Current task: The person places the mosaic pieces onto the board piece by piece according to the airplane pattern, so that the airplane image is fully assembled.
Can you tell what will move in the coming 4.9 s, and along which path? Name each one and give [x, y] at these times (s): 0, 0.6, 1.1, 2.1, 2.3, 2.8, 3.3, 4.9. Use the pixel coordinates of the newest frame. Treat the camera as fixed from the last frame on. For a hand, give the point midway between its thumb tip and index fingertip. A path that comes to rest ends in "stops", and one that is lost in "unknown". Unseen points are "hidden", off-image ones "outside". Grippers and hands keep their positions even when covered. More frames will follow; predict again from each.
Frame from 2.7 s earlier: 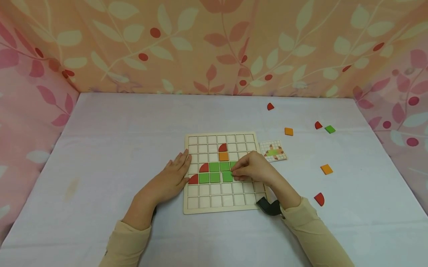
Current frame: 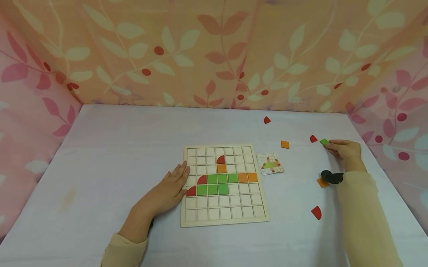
green square tile: [325, 142] [325, 143] [320, 140] [299, 144] [292, 146] [270, 158] [247, 175] [234, 187]
right hand: [328, 143] [327, 143] [323, 140] [302, 144] [296, 146] [274, 159] [249, 174] [238, 186]

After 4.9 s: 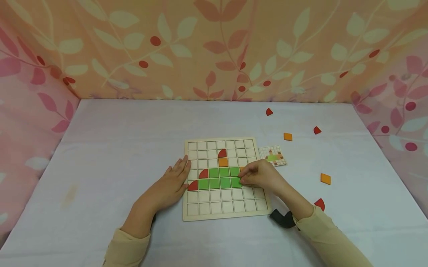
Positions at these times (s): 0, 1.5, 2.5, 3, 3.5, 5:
orange square tile: [326, 179] hidden [325, 179] [324, 179] [318, 180] [281, 172]
right hand: [239, 181] [321, 174] [330, 181] [327, 181] [322, 179] [284, 170]

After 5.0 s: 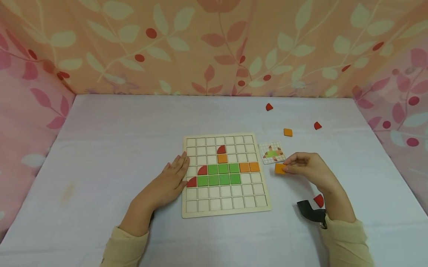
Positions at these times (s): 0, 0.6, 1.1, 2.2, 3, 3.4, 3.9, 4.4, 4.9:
orange square tile: [281, 169] [256, 171] [248, 178] stops
red quarter-circle tile: [319, 200] [319, 200] [319, 200] [319, 200] [319, 200] [319, 200] [319, 200] [315, 198] [306, 192]
right hand: [284, 167] [259, 170] [250, 175] [254, 176] [305, 182] [325, 193] [321, 199] [316, 199] [307, 193]

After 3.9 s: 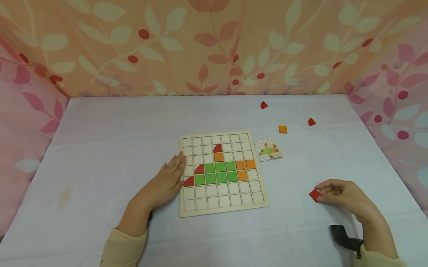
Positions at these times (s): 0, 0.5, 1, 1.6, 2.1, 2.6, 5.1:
red quarter-circle tile: [314, 195] [311, 193] [301, 188] [284, 176] [265, 174] [254, 174] [253, 175]
right hand: [317, 194] [312, 194] [302, 189] [285, 176] [267, 173] [256, 172] [257, 173]

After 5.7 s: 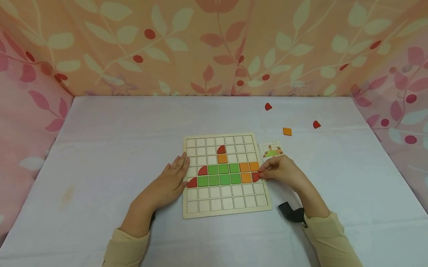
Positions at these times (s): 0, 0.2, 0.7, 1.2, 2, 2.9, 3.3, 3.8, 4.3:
orange square tile: [288, 131] [288, 131] [288, 131] [288, 131] [289, 133] [280, 133] [267, 139] [245, 154] [233, 172]
right hand: [260, 176] [259, 175] [282, 156] [294, 136] [292, 134] [284, 133] [271, 137] [250, 153] [236, 170]

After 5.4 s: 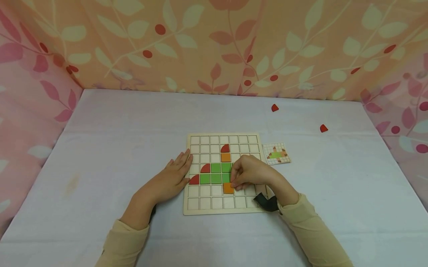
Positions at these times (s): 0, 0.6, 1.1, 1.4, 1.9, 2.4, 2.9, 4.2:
right hand: [232, 187] [231, 188] [233, 186] [244, 172] [278, 148] [313, 135] [331, 132] [320, 131]

